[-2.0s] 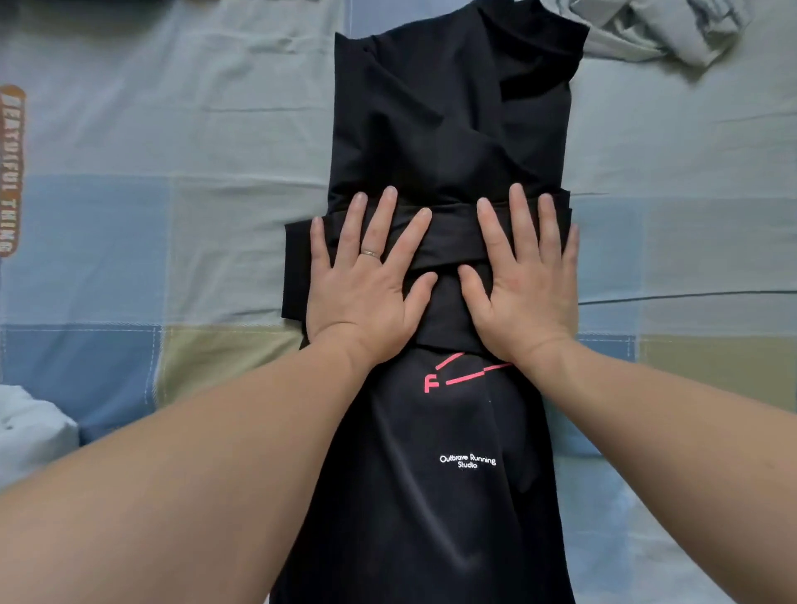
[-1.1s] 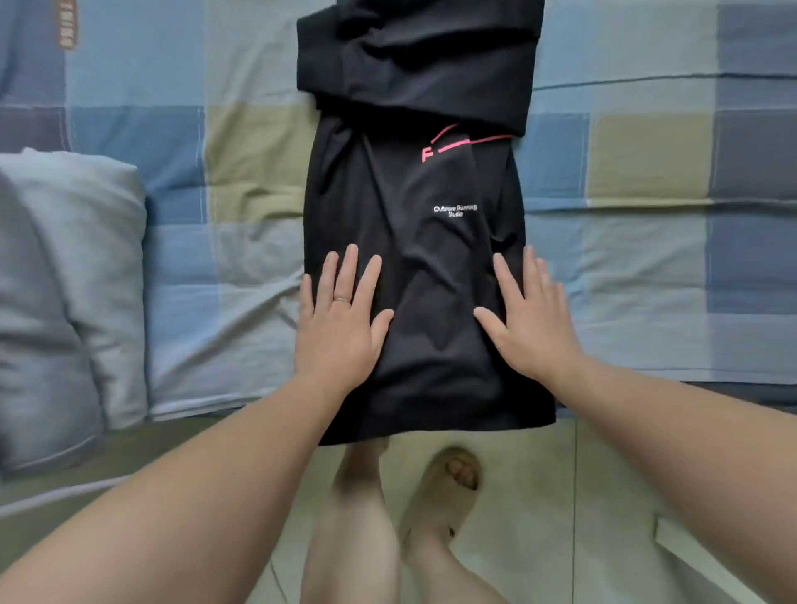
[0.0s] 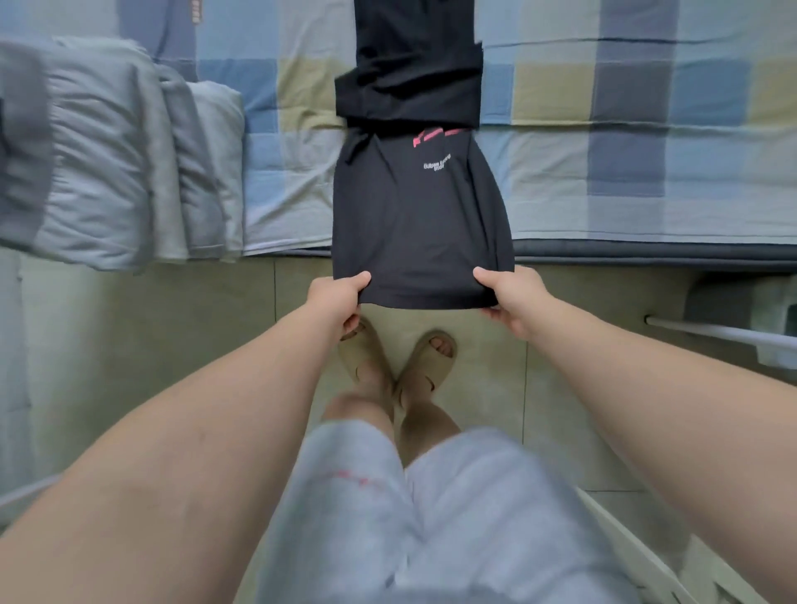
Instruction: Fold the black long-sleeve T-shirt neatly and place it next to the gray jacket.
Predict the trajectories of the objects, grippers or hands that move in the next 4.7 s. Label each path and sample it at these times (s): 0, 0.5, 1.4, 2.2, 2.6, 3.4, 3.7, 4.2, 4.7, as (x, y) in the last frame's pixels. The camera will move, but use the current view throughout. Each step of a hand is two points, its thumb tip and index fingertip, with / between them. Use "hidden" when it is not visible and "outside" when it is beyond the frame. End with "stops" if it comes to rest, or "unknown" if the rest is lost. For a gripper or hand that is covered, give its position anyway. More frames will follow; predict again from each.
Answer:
black long-sleeve T-shirt: (416, 149) (403, 62) (416, 82) outside (420, 82) (419, 64) (412, 70) (412, 80) (414, 87)
left hand: (371, 276)/(362, 284) (350, 159)/(351, 170) (383, 71)/(344, 65) outside (383, 105)/(368, 123) (365, 63)/(338, 42) (400, 94)/(397, 63) (395, 90)/(357, 60) (382, 85)/(371, 94)
right hand: (472, 272)/(480, 265) (495, 153)/(514, 163) (463, 67)/(492, 69) outside (464, 121)/(470, 124) (470, 85)/(497, 67) (423, 96)/(429, 60) (437, 84)/(469, 57) (454, 101)/(462, 102)

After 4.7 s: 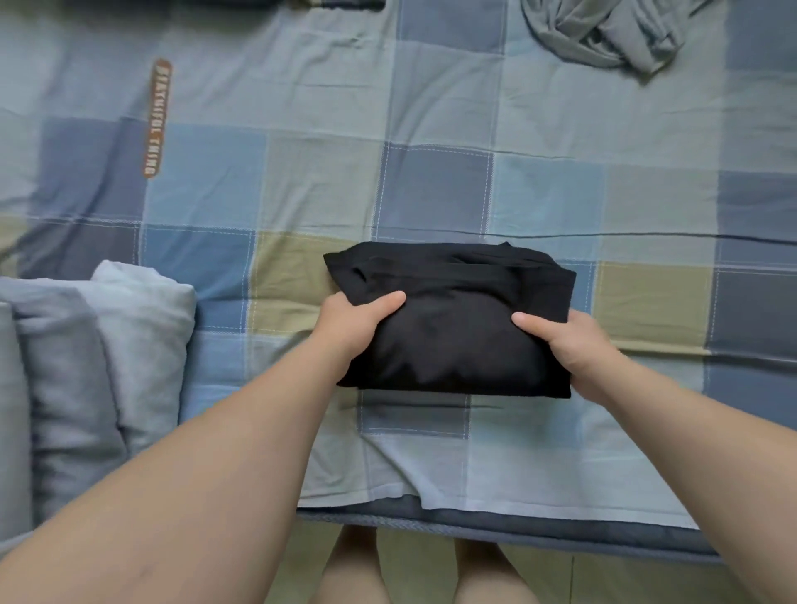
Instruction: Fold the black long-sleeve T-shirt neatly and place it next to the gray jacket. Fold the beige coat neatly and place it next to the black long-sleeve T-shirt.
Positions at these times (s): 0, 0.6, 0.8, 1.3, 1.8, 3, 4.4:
black long-sleeve T-shirt: (455, 321) hidden hidden outside outside hidden hidden
beige hooded coat: (604, 31) (604, 31) (604, 31) (604, 31) (604, 31) (604, 31) outside

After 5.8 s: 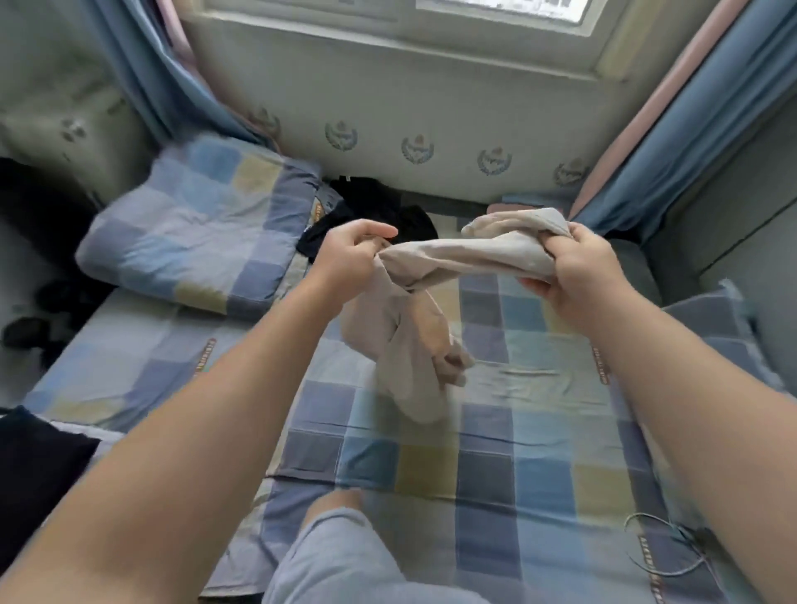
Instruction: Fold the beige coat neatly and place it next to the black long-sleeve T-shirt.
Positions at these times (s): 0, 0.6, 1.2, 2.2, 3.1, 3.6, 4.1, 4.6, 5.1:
beige hooded coat: (417, 311) (216, 358) (251, 453) (450, 452) (504, 510) (465, 454) (558, 541) (490, 480) (400, 392)
left hand: (374, 244)/(396, 238) outside (258, 328)/(269, 286) (378, 215)/(387, 221) (507, 318)/(501, 356) (386, 224)/(376, 270) (571, 424)/(555, 381) (455, 312)/(428, 334) outside
right hand: (540, 233)/(530, 223) (294, 366)/(305, 361) (362, 221)/(317, 214) (523, 391)/(512, 405) (639, 404)/(640, 433) (633, 422)/(636, 450) (701, 270)/(669, 293) (681, 225)/(690, 210) (426, 268)/(405, 245)

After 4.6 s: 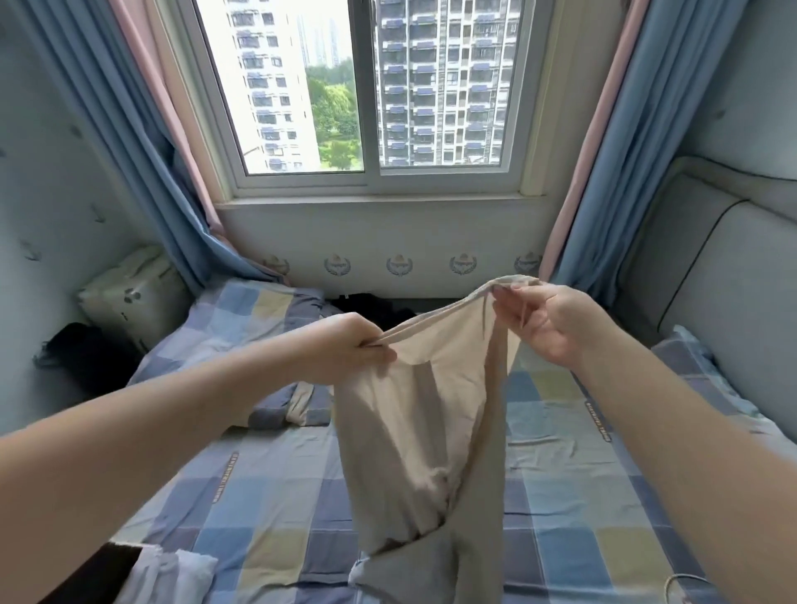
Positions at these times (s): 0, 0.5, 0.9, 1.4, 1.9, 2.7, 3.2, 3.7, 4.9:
beige hooded coat: (430, 455) (360, 393) (384, 359) (435, 360) (420, 408) (401, 456) (415, 452) (451, 445) (484, 471)
left hand: (393, 354)/(377, 366) (352, 161)/(361, 186) (240, 175)/(240, 192) (396, 208)/(386, 237) (410, 252)/(385, 214) (385, 256)/(404, 269) (339, 317)/(344, 333) (387, 408)/(376, 390) (450, 378)/(456, 372)
right hand: (510, 289)/(506, 280) (374, 332)/(362, 322) (451, 245)/(438, 267) (434, 230)/(441, 235) (466, 257)/(450, 262) (444, 346)/(462, 314) (493, 362)/(489, 382) (549, 318)/(537, 330) (480, 362)/(474, 343)

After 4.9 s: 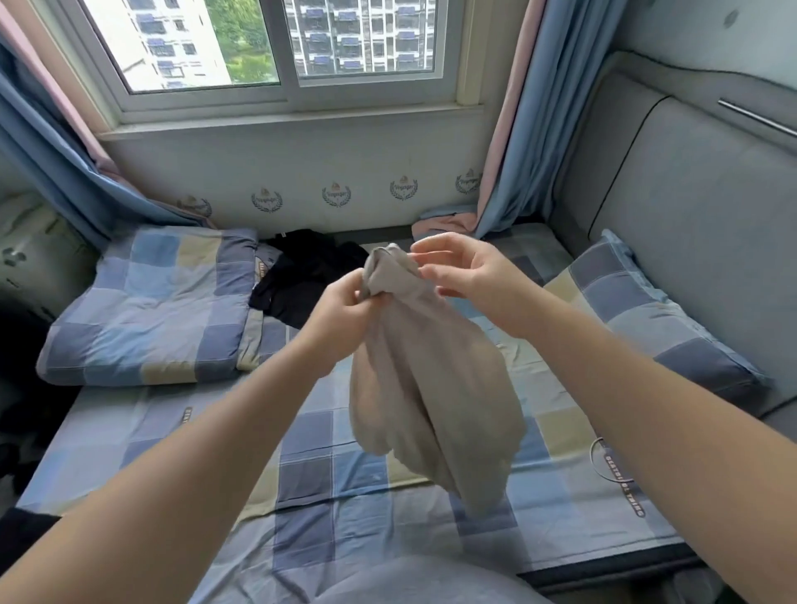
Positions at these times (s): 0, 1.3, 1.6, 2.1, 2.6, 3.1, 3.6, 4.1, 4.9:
beige hooded coat: (433, 380) (445, 407) (408, 380) (372, 299) (234, 228) (132, 243) (52, 401) outside (332, 337)
left hand: (392, 294)/(397, 288) (447, 295)/(448, 305) (360, 209)/(350, 242) (356, 171)/(361, 180) outside (35, 105)/(15, 107) outside unknown
right hand: (421, 272)/(413, 254) (441, 254)/(440, 258) (490, 304)/(488, 300) (354, 88)/(352, 99) (379, 53)/(372, 67) outside/(250, 24) outside unknown

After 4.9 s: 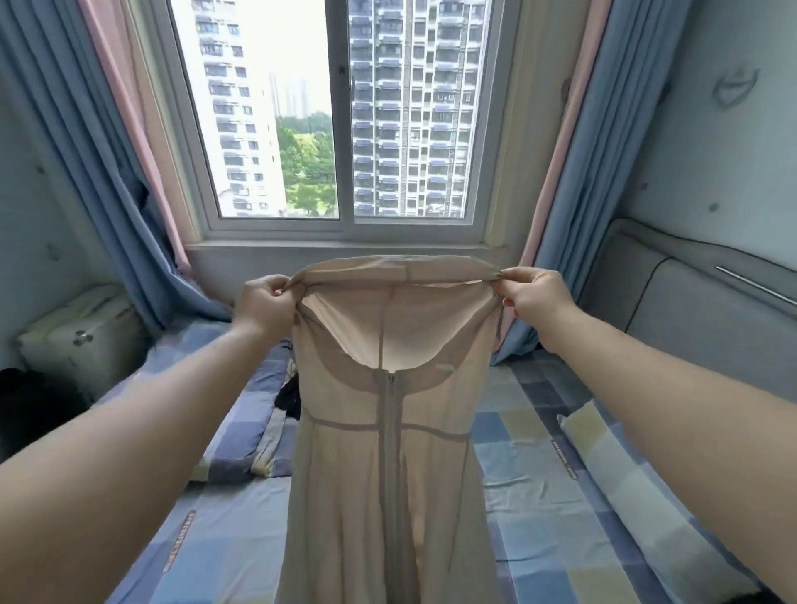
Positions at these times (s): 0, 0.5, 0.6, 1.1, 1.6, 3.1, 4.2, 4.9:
beige hooded coat: (389, 461) (369, 459) (370, 472) (375, 536) (381, 584) outside (401, 576) (464, 518)
left hand: (305, 280)/(307, 298) (328, 372)/(336, 376) (338, 387)/(341, 385) (365, 531)/(359, 514) outside outside outside (544, 542)/(542, 540)
right hand: (490, 278)/(489, 278) (420, 374)/(416, 372) (407, 392)/(409, 380) (401, 524)/(406, 494) outside outside outside (644, 513)/(636, 508)

